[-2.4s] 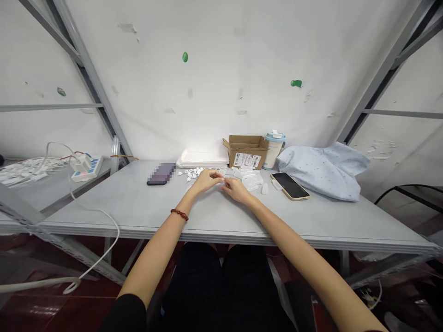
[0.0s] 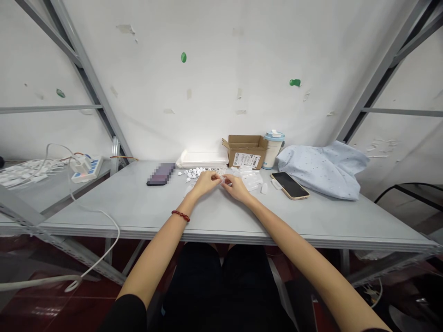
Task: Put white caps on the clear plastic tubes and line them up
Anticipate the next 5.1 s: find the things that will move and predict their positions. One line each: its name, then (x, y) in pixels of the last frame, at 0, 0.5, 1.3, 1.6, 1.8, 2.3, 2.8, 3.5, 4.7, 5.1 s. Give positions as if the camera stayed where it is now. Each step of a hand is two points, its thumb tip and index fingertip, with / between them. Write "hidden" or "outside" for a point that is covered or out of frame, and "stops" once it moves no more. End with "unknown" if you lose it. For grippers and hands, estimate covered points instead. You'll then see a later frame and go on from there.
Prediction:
clear plastic tube: (223, 179) (223, 179) (223, 181) (222, 181) (219, 181) (203, 191) (198, 191) (198, 190) hidden hidden
left hand: (220, 180)/(220, 182) (219, 180)/(221, 181) (225, 188)/(227, 177) (225, 186)/(226, 177) (223, 188)/(223, 178) (202, 197)/(204, 186) (200, 198)/(200, 187) (201, 197)/(202, 186) (209, 179)/(214, 180) (214, 171)/(216, 172)
right hand: (222, 184)/(220, 178) (222, 182)/(220, 178) (226, 179)/(227, 184) (225, 178)/(223, 182) (223, 179)/(220, 182) (208, 196)/(204, 190) (205, 203)/(200, 194) (205, 203)/(199, 196) (252, 178)/(246, 174) (252, 180)/(246, 178)

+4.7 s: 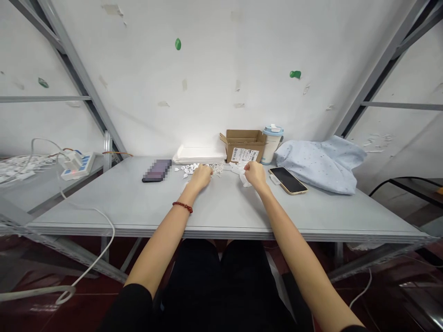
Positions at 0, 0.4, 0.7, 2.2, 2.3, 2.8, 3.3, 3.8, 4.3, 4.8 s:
clear plastic tube: (244, 172) (245, 172) (244, 173) (224, 174) stops
left hand: (207, 175)/(212, 176) (211, 167)/(214, 168) (215, 176)/(215, 179) (219, 171)/(221, 172) (219, 172)/(222, 172) (219, 171)/(222, 170) (219, 172)/(222, 171) (218, 172)/(222, 171) (227, 179)/(228, 169) (228, 180)/(228, 170)
right hand: (250, 173)/(244, 170) (250, 176)/(245, 174) (248, 175)/(244, 174) (224, 179)/(223, 173) (224, 179)/(223, 171) (222, 178)/(222, 172) (223, 177)/(222, 171) stops

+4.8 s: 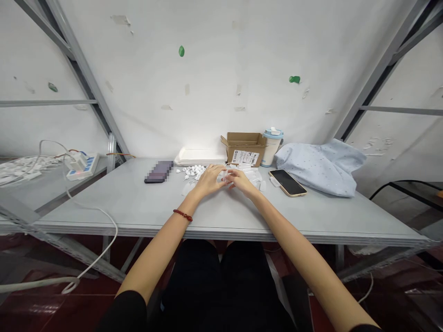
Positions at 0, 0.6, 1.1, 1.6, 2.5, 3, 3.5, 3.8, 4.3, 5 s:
clear plastic tube: (224, 176) (209, 187) (206, 189) (203, 190) (199, 189) (199, 189) (199, 189) (198, 188) (199, 189) hidden
left hand: (228, 181)/(229, 172) (209, 194)/(208, 181) (206, 195)/(205, 183) (197, 177)/(194, 180) (191, 196)/(189, 184) (190, 195)/(189, 182) (189, 195)/(188, 183) (191, 195)/(189, 184) (193, 188)/(187, 180) (211, 175)/(218, 174)
right hand: (226, 177)/(223, 174) (214, 189)/(209, 184) (212, 194)/(205, 189) (208, 196)/(206, 189) (201, 196)/(206, 190) (198, 195)/(206, 189) (198, 194)/(206, 189) (198, 194)/(206, 188) (198, 195)/(207, 189) (252, 185)/(245, 180)

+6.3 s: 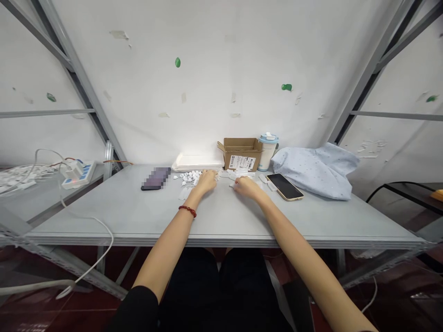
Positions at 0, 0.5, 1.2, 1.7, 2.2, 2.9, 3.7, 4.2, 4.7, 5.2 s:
clear plastic tube: (233, 184) (230, 176) (227, 177) (225, 177) (226, 177) (224, 180) (226, 177) (226, 180) (209, 189) (206, 193)
left hand: (211, 180)/(218, 175) (214, 173)/(218, 172) (216, 175)/(222, 174) (220, 176)/(224, 176) (224, 176)/(224, 177) (226, 179)/(223, 182) (224, 176)/(223, 175) (231, 187)/(232, 174) (210, 200)/(209, 188) (207, 200)/(209, 188)
right hand: (237, 188)/(236, 186) (230, 179)/(227, 175) (227, 182)/(225, 177) (226, 183)/(224, 178) (226, 182)/(224, 177) (224, 183)/(221, 180) (226, 176)/(226, 174) (228, 176)/(226, 176) (213, 190)/(210, 189) (212, 196)/(207, 193)

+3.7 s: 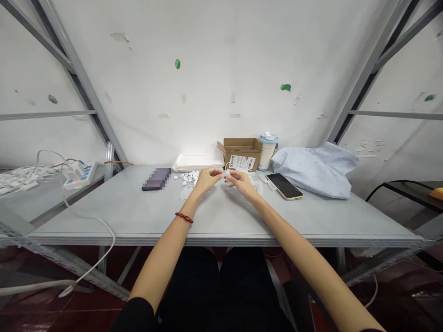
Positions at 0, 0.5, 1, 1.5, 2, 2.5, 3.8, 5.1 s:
clear plastic tube: (226, 177) (226, 180) (209, 189) (206, 193) (206, 193) (205, 192) hidden hidden
left hand: (224, 176)/(223, 175) (231, 187)/(231, 174) (210, 199)/(209, 188) (207, 199)/(209, 188) (206, 200)/(208, 187) (204, 200)/(207, 188) (208, 177)/(215, 175) (210, 167)/(213, 166)
right hand: (226, 176)/(226, 174) (227, 176)/(225, 176) (213, 190)/(210, 188) (212, 196)/(207, 192) (212, 198)/(207, 194) (212, 199)/(207, 195) (237, 182)/(230, 179) (234, 183)/(227, 180)

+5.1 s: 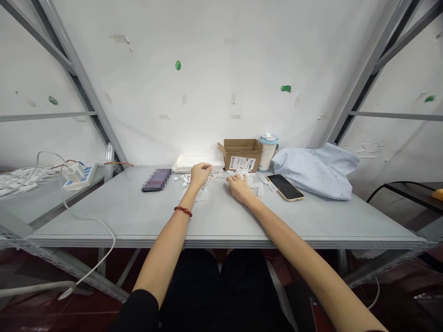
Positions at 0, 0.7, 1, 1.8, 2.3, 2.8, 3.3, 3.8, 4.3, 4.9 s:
small white cap: (212, 167) (216, 168) (218, 168) (221, 170) (223, 173) hidden hidden hidden hidden hidden
left hand: (210, 168)/(213, 167) (218, 169)/(216, 168) (219, 169)/(217, 168) (221, 172)/(219, 171) (223, 177)/(223, 173) (225, 174)/(224, 177) (222, 177)/(221, 182) (224, 178)/(220, 184) (224, 177)/(223, 175) (230, 190)/(228, 177)
right hand: (234, 184)/(228, 182) (227, 181)/(227, 174) (230, 175)/(231, 171) (232, 171)/(236, 175) (232, 171)/(236, 174) (229, 174)/(233, 177) (222, 182)/(225, 179) (223, 184)/(221, 179) (223, 178)/(224, 178) (223, 179)/(223, 180)

